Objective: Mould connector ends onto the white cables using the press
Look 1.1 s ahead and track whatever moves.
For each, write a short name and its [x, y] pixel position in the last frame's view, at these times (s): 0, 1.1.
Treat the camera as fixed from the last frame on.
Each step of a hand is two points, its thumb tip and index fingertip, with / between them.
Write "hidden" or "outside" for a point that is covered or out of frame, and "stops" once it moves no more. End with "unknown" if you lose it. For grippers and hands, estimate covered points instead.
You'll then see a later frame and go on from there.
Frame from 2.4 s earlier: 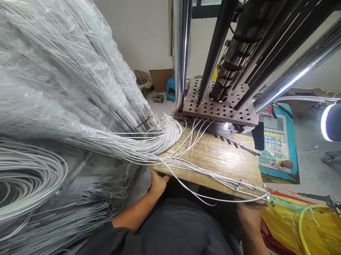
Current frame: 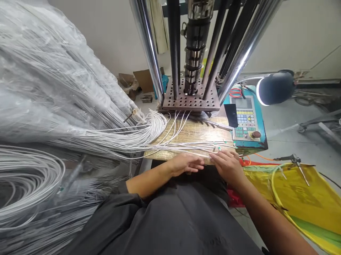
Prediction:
bunch of white cables with green connector ends: [196, 148] [203, 152]
left hand: [200, 157]/[202, 163] [219, 138]/[215, 140]
right hand: [214, 161]/[208, 156] [222, 164]/[219, 159]

